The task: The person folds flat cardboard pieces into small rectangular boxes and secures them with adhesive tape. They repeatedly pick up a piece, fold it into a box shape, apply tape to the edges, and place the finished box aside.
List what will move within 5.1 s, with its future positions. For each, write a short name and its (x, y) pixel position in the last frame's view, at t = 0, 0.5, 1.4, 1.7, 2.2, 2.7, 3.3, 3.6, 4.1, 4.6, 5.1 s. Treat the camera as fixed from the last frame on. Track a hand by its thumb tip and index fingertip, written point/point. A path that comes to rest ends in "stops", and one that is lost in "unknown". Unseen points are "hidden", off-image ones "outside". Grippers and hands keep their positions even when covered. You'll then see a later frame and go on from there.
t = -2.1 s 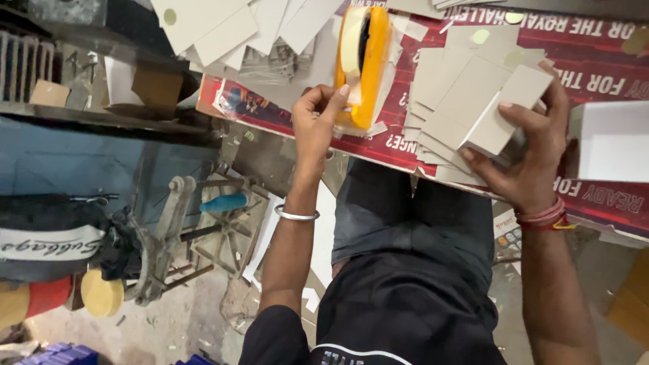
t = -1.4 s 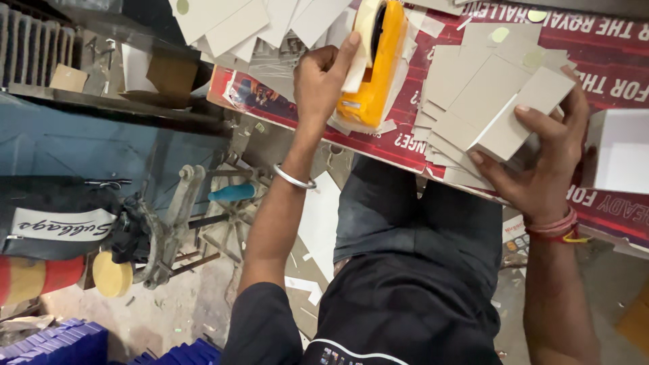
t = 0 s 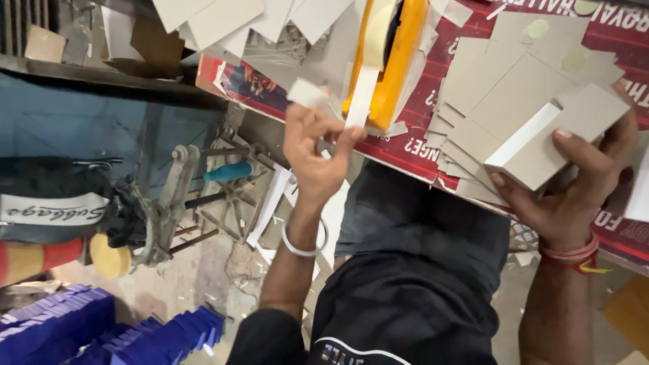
small grey cardboard box with white inside: (560, 139) (550, 147) (556, 141) (558, 137) (536, 129) (541, 162) (571, 154) (561, 148) (565, 152) hidden hidden
strip of adhesive tape: (307, 93) (434, 152) (503, 98) (502, 99) (464, 119) (509, 140) (565, 156) (569, 158) (568, 164) (572, 164) (576, 165)
left hand: (360, 129)/(342, 118) (463, 200)/(447, 165) (526, 182)/(513, 120) (528, 167)/(513, 118) (517, 166)/(467, 117) (511, 173)/(503, 132) (565, 197)/(561, 155) (561, 186)/(561, 162) (553, 182)/(558, 166) (565, 189)/(568, 175) (561, 188)/(568, 173)
right hand: (498, 172)/(560, 135) (485, 181)/(549, 140) (485, 177)/(552, 134) (487, 164)/(554, 126) (499, 165)/(563, 122) (571, 174)/(551, 127) (550, 168)/(551, 152) (550, 174)/(546, 166) (552, 175)/(552, 165) (545, 179)/(560, 166) (544, 183)/(581, 169)

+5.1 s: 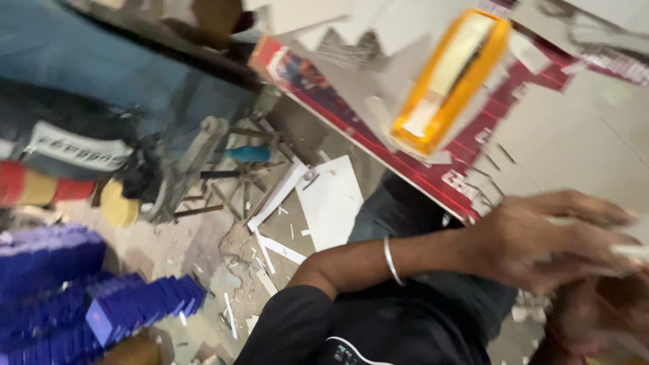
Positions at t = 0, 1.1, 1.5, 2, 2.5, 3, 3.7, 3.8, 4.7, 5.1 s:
small grey cardboard box with white inside: hidden (610, 231) (610, 233) (630, 236) (638, 228) (634, 217) (551, 235) (544, 232) (583, 238) (630, 259)
strip of adhesive tape: (629, 249) (551, 242) (562, 271) (579, 256) (592, 251) (587, 246) hidden hidden hidden hidden
left hand: (605, 268)/(619, 255) (565, 283)/(569, 251) (569, 270)/(548, 279) (581, 267)/(528, 259) (608, 274)/(592, 211) (612, 270)/(640, 237) (498, 228)/(520, 201) (494, 229)/(518, 200) (509, 219)/(521, 203) (540, 254)/(571, 243)
right hand: (576, 254)/(620, 251) (551, 256)/(591, 260) (561, 259)/(592, 258) (572, 267)/(597, 257) (572, 251)/(612, 254) (566, 240)/(597, 242) (548, 247)/(632, 233) (545, 251)/(624, 234) (534, 291)/outside (523, 255)/outside

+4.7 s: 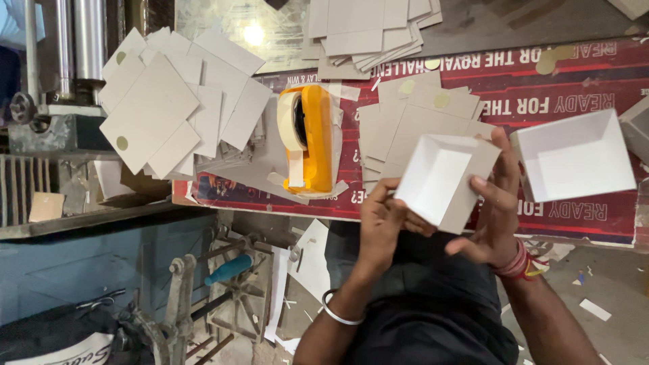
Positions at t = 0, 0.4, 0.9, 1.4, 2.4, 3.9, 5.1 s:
small grey cardboard box with white inside: (446, 182) (473, 180) (454, 172) (455, 174) (451, 174) stops
strip of adhesive tape: hidden hidden hidden hidden (290, 160) (408, 195) (406, 178)
left hand: (403, 199)/(410, 182) (425, 212)/(434, 193) (439, 214)/(432, 205) (438, 212)/(434, 209) (290, 176)/(293, 181) (442, 220)/(416, 191) (453, 216)/(417, 169)
right hand: (439, 241)/(479, 179) (423, 219)/(479, 161) (414, 211)/(445, 170) (422, 214)/(445, 172) (420, 212)/(442, 174) (420, 215)/(448, 174) (422, 219)/(444, 176)

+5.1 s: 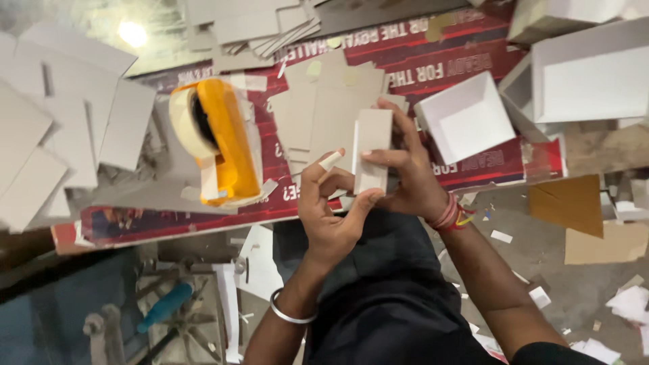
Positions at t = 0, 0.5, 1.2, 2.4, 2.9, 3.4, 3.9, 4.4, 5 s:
small grey cardboard box with white inside: (372, 152) (363, 142) (370, 148) (387, 143) (383, 143) (380, 146) (381, 146) (377, 137) (347, 138)
strip of adhesive tape: (331, 160) (321, 173) (370, 194) (370, 182) (332, 180) (374, 186) (373, 184) hidden hidden
left hand: (382, 188)/(339, 149) (367, 175)/(320, 156) (396, 193)/(368, 176) (392, 179)/(368, 161) (383, 196)/(353, 165) (374, 185)/(375, 203) (357, 181)/(343, 197) (381, 162)/(356, 125) (317, 158)/(300, 130)
right hand: (354, 197)/(366, 151) (360, 195)/(374, 133) (374, 185)/(385, 165) (386, 179)/(390, 177) (380, 186)/(388, 163) (373, 185)/(382, 163) (376, 200)/(391, 168) (368, 181)/(395, 144) (367, 182)/(400, 141)

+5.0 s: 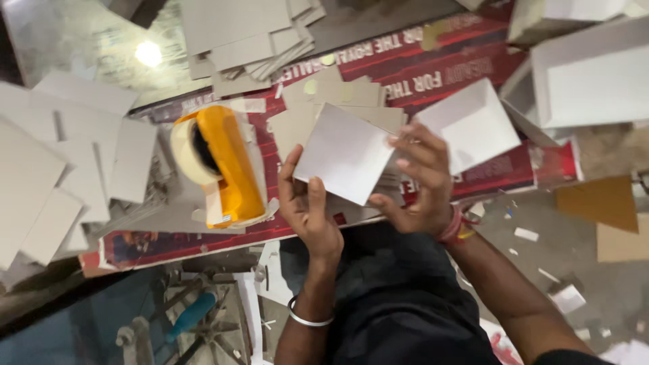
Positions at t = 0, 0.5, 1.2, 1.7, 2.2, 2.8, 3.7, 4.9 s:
small grey cardboard box with white inside: (345, 155) (361, 164) (369, 202) (374, 198) (371, 198) (381, 200) (398, 193) hidden
left hand: (316, 177)/(299, 149) (329, 187)/(317, 157) (340, 221)/(333, 153) (364, 197)/(346, 152) (364, 201)/(340, 150) (333, 213)/(347, 161) (343, 201)/(354, 170) (356, 195)/(362, 179)
right hand: (368, 198)/(396, 158) (365, 192)/(393, 141) (386, 169)/(371, 161) (390, 179)/(382, 167) (386, 177)/(378, 165) (409, 171)/(394, 158) (436, 161)/(428, 152) (363, 172)/(362, 148)

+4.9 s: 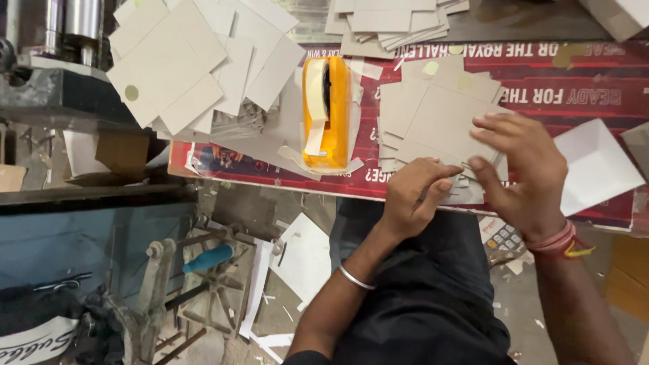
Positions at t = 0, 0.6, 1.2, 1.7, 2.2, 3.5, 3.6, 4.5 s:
open cardboard box with white inside: (593, 167) (570, 154) (464, 157) (468, 166) (452, 142) (460, 133) (460, 134) (455, 136)
left hand: (450, 179)/(457, 168) (453, 181)/(457, 174) (432, 186)/(422, 161) (414, 173)/(404, 160) (404, 178)/(389, 159) (363, 201)/(352, 193) (315, 192)/(296, 182) (293, 185)/(284, 177)
right hand: (470, 156)/(478, 134) (539, 192)/(529, 195) (470, 203)/(454, 191) (454, 211)/(449, 202) (461, 186)/(448, 178) (458, 178)/(461, 165) (458, 179)/(459, 166) (450, 177)/(450, 171)

